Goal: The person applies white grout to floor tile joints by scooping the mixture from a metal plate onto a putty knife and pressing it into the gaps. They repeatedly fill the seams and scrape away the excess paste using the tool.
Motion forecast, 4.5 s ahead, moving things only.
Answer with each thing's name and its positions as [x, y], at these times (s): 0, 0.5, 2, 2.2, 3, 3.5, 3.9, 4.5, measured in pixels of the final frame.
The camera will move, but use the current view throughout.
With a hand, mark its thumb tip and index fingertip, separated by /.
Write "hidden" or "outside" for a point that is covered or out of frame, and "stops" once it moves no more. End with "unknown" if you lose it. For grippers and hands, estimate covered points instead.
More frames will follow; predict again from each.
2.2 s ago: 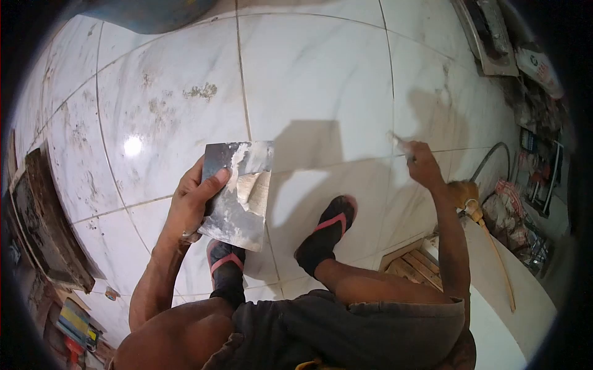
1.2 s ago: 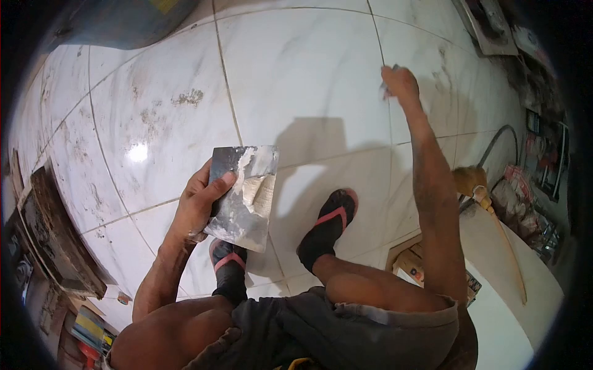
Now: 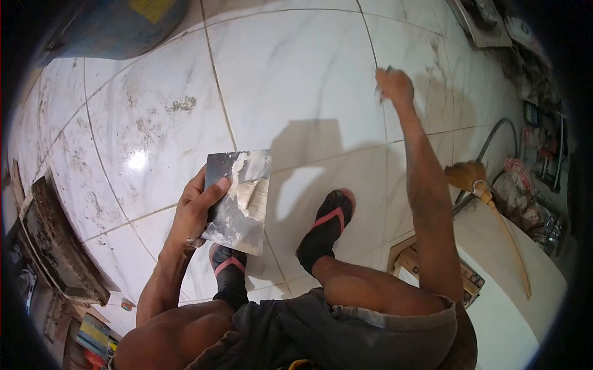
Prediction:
metal plate with grout: [237, 201] [252, 161] [220, 179] [212, 184] [194, 199] [208, 197] [209, 199] [205, 200]
putty knife: [383, 84] [392, 86] [384, 66] [365, 61] [341, 33] [334, 18] [329, 5] outside
left hand: [226, 180]/[233, 166] [243, 138]/[249, 133] [205, 158]/[213, 150] [195, 166]/[204, 157] [175, 189]/[181, 182] [189, 186]/[195, 179] stops
right hand: [378, 74]/[386, 84] [415, 91]/[401, 82] [383, 75]/[388, 71] [365, 68]/[372, 67] [340, 38]/[348, 37] [332, 28]/[338, 25] [330, 11]/[335, 11] outside

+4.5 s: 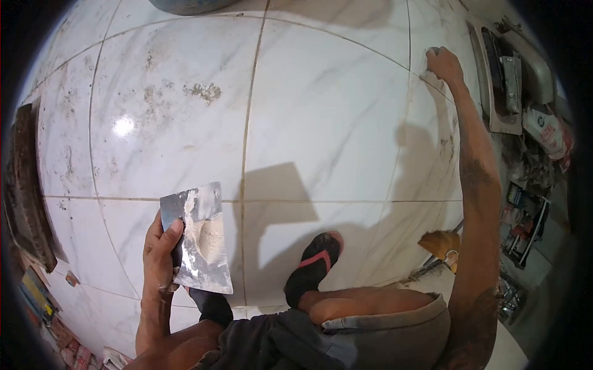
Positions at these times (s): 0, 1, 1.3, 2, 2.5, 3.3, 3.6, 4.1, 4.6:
metal plate with grout: [196, 238] [204, 234] [199, 245] [136, 290] [160, 280] [148, 271] [150, 273] stops
putty knife: [433, 55] [414, 100] [406, 150] [415, 67] [433, 79] [397, 65] [423, 68] [378, 28] [414, 54]
left hand: [177, 220]/[185, 204] [184, 215]/[192, 197] [179, 227]/[188, 205] [111, 286]/[111, 254] [137, 269]/[139, 242] [123, 260]/[130, 235] [125, 262]/[134, 237] stops
right hand: [428, 53]/[431, 60] [427, 116]/[417, 96] [418, 170]/[407, 149] [423, 77]/[420, 61] [433, 82]/[434, 84] [400, 89]/[398, 67] [421, 69]/[426, 67] [384, 25]/[385, 25] [413, 63]/[416, 53]

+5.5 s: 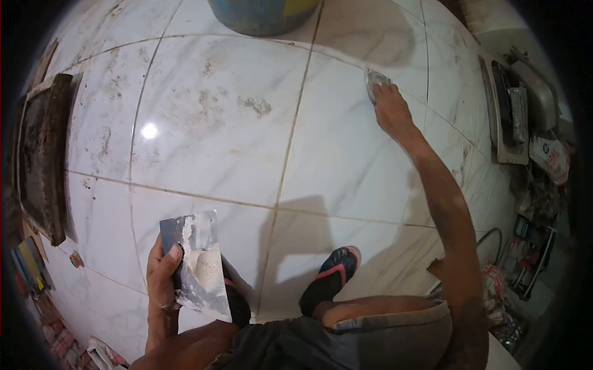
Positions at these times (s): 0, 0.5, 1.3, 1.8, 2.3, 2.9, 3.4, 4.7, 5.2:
metal plate with grout: [196, 264] [195, 265] [196, 259] [202, 261] [191, 261] [207, 257] [209, 261] [218, 277] [251, 281]
putty knife: [375, 84] [374, 65] [447, 111] [405, 64] [448, 93] [446, 164] [459, 129] [487, 138] hidden
left hand: [175, 248]/[183, 224] [175, 247]/[184, 225] [176, 246]/[185, 222] [184, 244]/[193, 220] [173, 248]/[180, 223] [189, 237]/[197, 212] [190, 242]/[196, 215] [190, 270]/[202, 242] [228, 289]/[227, 240]
right hand: [380, 102]/[375, 88] [371, 68]/[378, 70] [451, 103]/[450, 110] [404, 68]/[405, 68] [454, 99]/[450, 88] [455, 180]/[446, 162] [467, 138]/[461, 123] [496, 137]/[486, 135] [433, 90]/[430, 87]

